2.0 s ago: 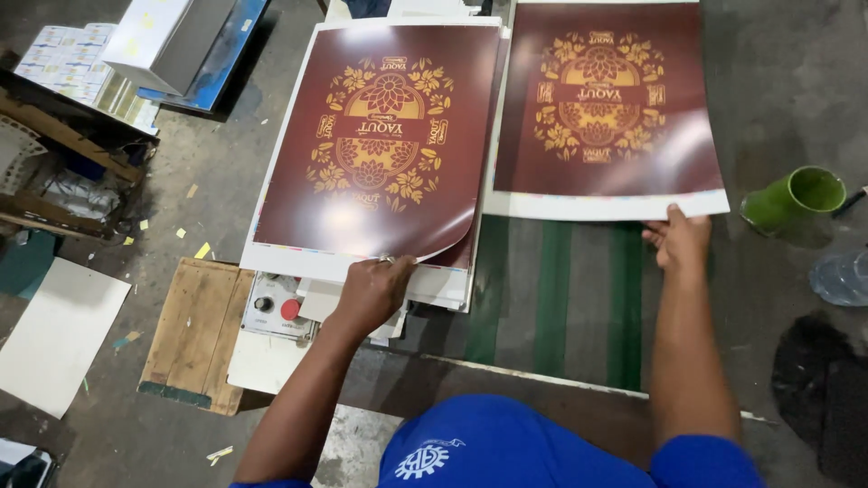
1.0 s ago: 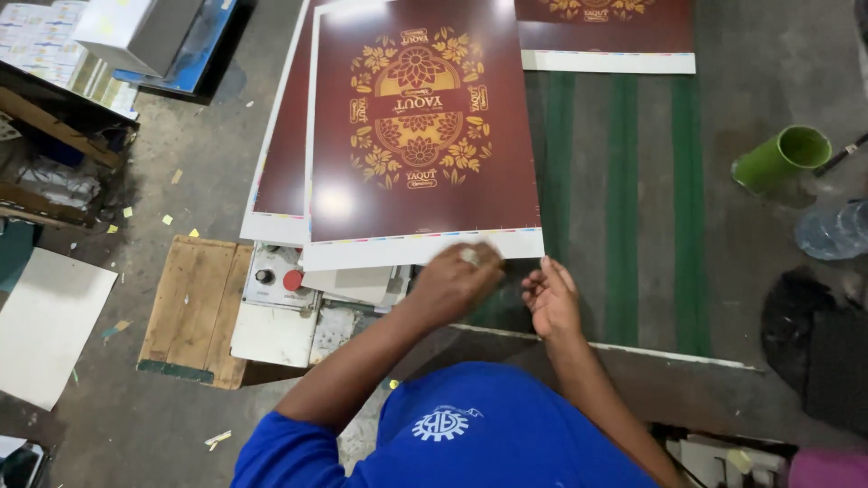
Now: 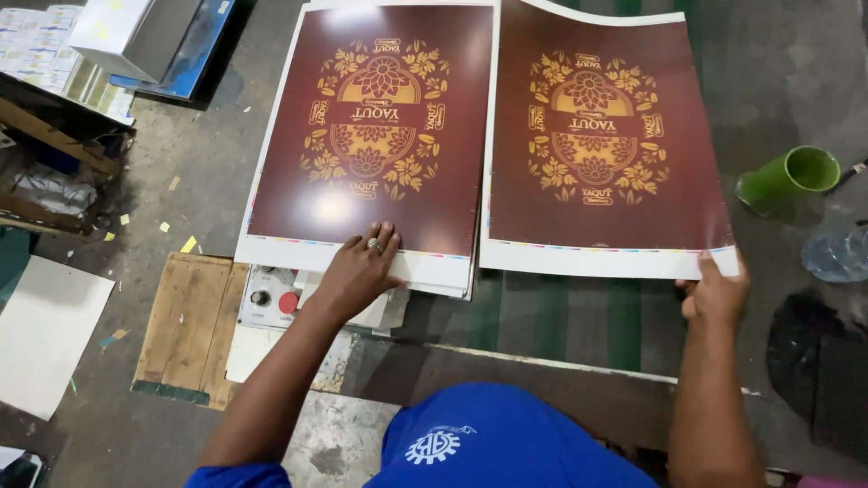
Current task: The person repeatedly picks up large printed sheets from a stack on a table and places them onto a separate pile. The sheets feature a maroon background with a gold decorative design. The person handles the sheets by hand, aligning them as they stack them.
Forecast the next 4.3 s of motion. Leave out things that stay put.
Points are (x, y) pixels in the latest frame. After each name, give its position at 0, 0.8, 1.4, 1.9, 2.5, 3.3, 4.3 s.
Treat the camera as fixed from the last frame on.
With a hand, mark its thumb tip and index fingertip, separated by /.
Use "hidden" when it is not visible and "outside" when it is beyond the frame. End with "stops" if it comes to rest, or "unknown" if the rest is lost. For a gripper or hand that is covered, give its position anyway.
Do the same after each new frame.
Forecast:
maroon and gold printed sheet: (597, 130) outside outside hidden hidden hidden hidden
maroon and gold printed sheet: (376, 119) (393, 96) (512, 105) (641, 128) (634, 10) (634, 10) hidden
maroon and gold printed sheet: hidden hidden (342, 111) (342, 111) (398, 94) (607, 148) (614, 108)
maroon and gold printed sheet: hidden hidden hidden hidden (482, 205) (482, 205) (396, 134)
left hand: (402, 284)/(391, 234) (378, 250)/(378, 247) (513, 282)/(510, 252) (419, 281)/(406, 233) (402, 239)/(405, 223) (434, 279)/(423, 221) (391, 254)/(387, 249)
right hand: (703, 249)/(710, 236) (683, 126)/(691, 126) (558, 258)/(556, 245) (689, 259)/(694, 252) (642, 186)/(636, 184) (689, 299)/(694, 292) (652, 273)/(655, 260)

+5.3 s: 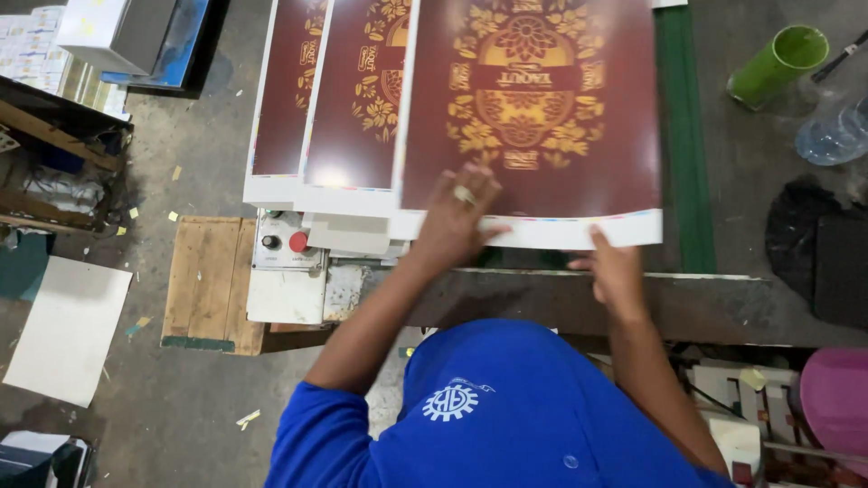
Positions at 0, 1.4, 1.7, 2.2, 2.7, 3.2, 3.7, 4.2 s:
maroon and gold printed sheet: (526, 81) outside outside hidden hidden hidden hidden hidden
maroon and gold printed sheet: (358, 81) (491, 62) (529, 106) (634, 141) (599, 99) (583, 21) stops
maroon and gold printed sheet: (282, 81) (282, 81) (282, 81) (282, 81) (369, 53) (379, 71) (457, 113) (596, 141)
left hand: (505, 228)/(488, 183) (481, 237)/(494, 209) (536, 261)/(536, 235) (421, 210)/(409, 169) (390, 167)/(393, 164) (424, 210)/(425, 193) (478, 231)/(479, 213) (411, 211)/(406, 168)
right hand: (594, 226)/(594, 219) (571, 210)/(561, 191) (586, 234)/(579, 225) (722, 263)/(727, 246) (660, 216)/(660, 209) (608, 201)/(602, 193) (602, 235)/(597, 219) (726, 288)/(732, 273)

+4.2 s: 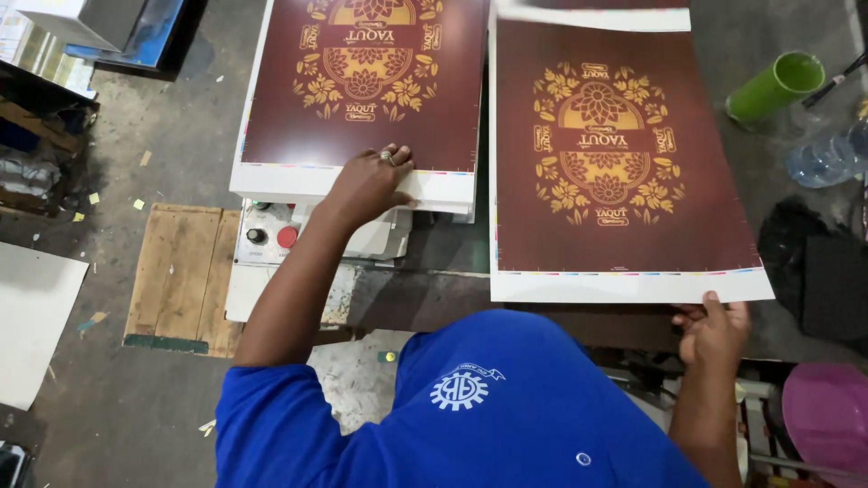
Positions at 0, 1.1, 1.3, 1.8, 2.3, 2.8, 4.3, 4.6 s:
maroon and gold printed sheet: (602, 144) (625, 21) (625, 21) (625, 21) hidden hidden hidden hidden
maroon and gold printed sheet: (369, 43) (446, 96) (465, 100) (613, 136) (600, 147) (593, 101) outside outside
maroon and gold printed sheet: hidden (294, 66) (294, 66) (294, 66) (375, 46) (381, 38) (439, 8) (541, 54)
left hand: (412, 206)/(408, 162) (523, 251)/(526, 236) (529, 255)/(529, 232) (432, 210)/(417, 156) (408, 174)/(408, 172) (406, 176)/(409, 173) (519, 201)/(520, 182) (467, 198)/(464, 170)
right hand: (709, 291)/(714, 277) (563, 245)/(551, 230) (581, 241)/(576, 231) (717, 283)/(723, 271) (689, 285)/(693, 274) (664, 231)/(658, 229) (541, 201)/(531, 191) (652, 211)/(653, 200)

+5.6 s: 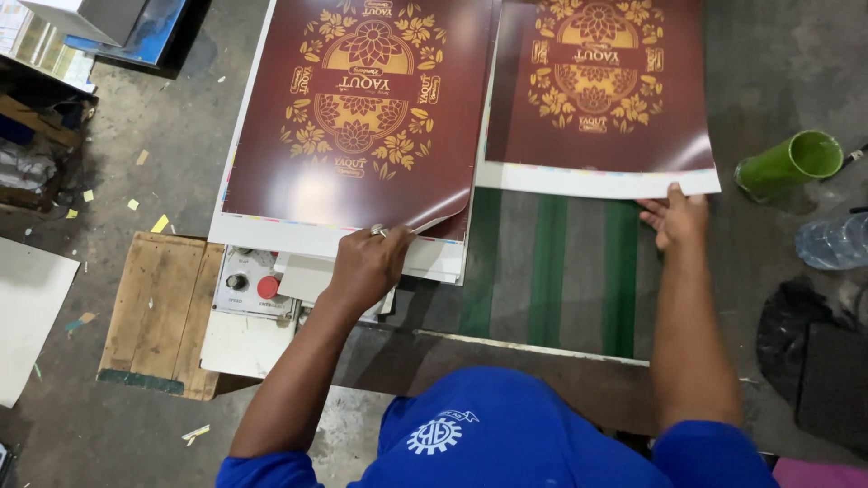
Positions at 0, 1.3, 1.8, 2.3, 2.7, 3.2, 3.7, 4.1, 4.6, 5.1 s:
maroon and gold printed sheet: (597, 62) outside outside hidden hidden hidden hidden hidden hidden hidden
maroon and gold printed sheet: (364, 89) (449, 69) (593, 86) (599, 18) outside outside hidden hidden hidden hidden
maroon and gold printed sheet: hidden (277, 79) (277, 79) (362, 58) (353, 53) (479, 117) (597, 159) (588, 85) (623, 17) (623, 17)
maroon and gold printed sheet: hidden hidden hidden hidden hidden (295, 102) (295, 102) (360, 83) (367, 65) (534, 134)
left hand: (405, 240)/(407, 237) (505, 248)/(509, 225) (401, 251)/(387, 192) (377, 234)/(384, 215) (386, 236)/(392, 216) (456, 264)/(458, 250) (377, 264)/(382, 227) (368, 231)/(372, 223) (350, 193)/(350, 192) (452, 282)/(447, 249)
right hand: (674, 185)/(668, 180) (578, 235)/(574, 224) (707, 245)/(709, 231) (681, 158)/(686, 146) (611, 170)/(613, 161) (597, 261)/(601, 246) (686, 299)/(691, 291) (656, 206)/(662, 200) (592, 235)/(588, 219) (604, 291)/(604, 277)

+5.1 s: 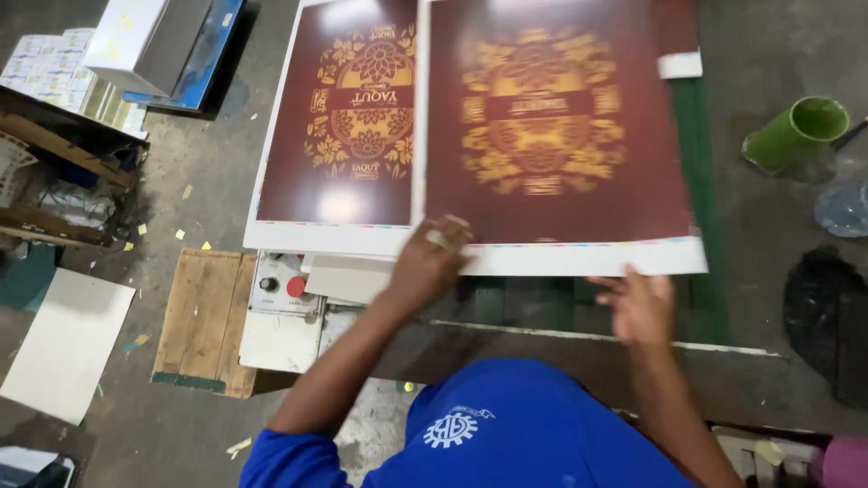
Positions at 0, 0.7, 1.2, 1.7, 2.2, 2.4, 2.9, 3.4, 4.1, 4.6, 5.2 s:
maroon and gold printed sheet: (540, 111) (597, 138) (609, 73) (609, 73) hidden hidden hidden hidden hidden hidden hidden
maroon and gold printed sheet: (361, 103) (361, 103) (376, 106) (394, 133) (597, 193) (624, 211) (600, 129) (586, 67) (586, 67) hidden hidden
maroon and gold printed sheet: hidden hidden (380, 118) (380, 118) (380, 118) (380, 118) (379, 123) (382, 165) (581, 203) (590, 198) (609, 132)
maroon and gold printed sheet: hidden hidden hidden hidden hidden hidden hidden (370, 105) (370, 105) (370, 105) (414, 162)
left hand: (474, 262)/(468, 231) (406, 260)/(403, 224) (385, 235)/(386, 228) (433, 250)/(437, 240) (453, 282)/(428, 236) (422, 275)/(407, 233) (393, 255)/(393, 249) (459, 300)/(460, 284) (416, 260)/(386, 210) (392, 258)/(385, 227) (456, 285)/(454, 277)
right hand: (628, 266)/(627, 253) (675, 282)/(673, 271) (641, 251)/(638, 237) (560, 287)/(552, 261) (678, 344)/(684, 332) (710, 358)/(712, 343) (658, 247)/(651, 240) (542, 298)/(539, 276) (690, 369)/(694, 353) (680, 336)/(685, 321) (585, 306)/(585, 287)

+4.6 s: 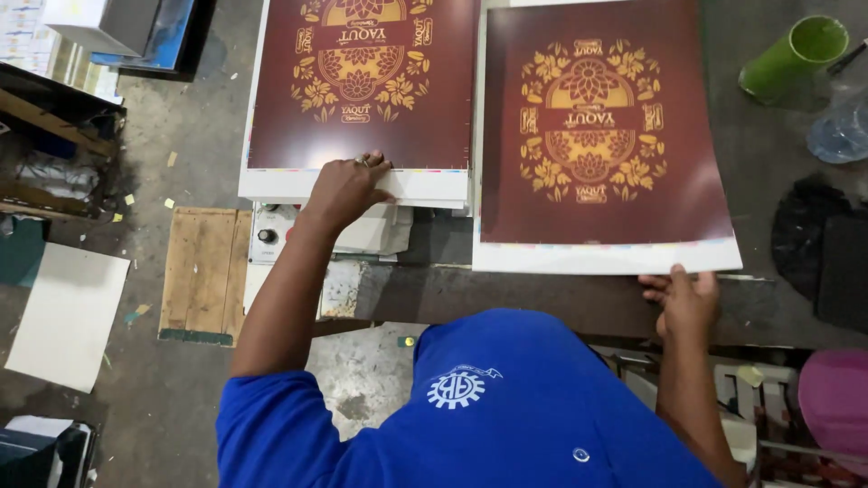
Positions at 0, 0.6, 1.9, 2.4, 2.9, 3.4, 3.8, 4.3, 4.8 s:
maroon and gold printed sheet: (590, 122) (613, 37) hidden hidden hidden hidden hidden hidden hidden
maroon and gold printed sheet: (362, 41) (414, 78) (601, 139) (657, 76) (657, 76) (657, 76) hidden hidden hidden
maroon and gold printed sheet: hidden (278, 91) (370, 44) (440, 97) (510, 130) (626, 164) (599, 168) (608, 99) (605, 43)
maroon and gold printed sheet: hidden hidden (314, 94) (314, 94) (314, 94) (314, 94) (314, 94) (390, 78) (450, 130)
left hand: (392, 199)/(384, 167) (461, 213)/(459, 204) (378, 169)/(384, 162) (467, 247)/(469, 226) (466, 207)/(458, 183) (423, 204)/(406, 161) (414, 203)/(403, 183) (401, 184)/(403, 173) (533, 275)/(531, 248)
right hand: (676, 265)/(682, 251) (585, 240)/(583, 224) (663, 282)/(664, 272) (623, 252)/(614, 245) (629, 265)/(630, 253) (708, 324)/(711, 310) (677, 306)/(678, 295) (671, 230)/(668, 221) (577, 261)/(568, 251)

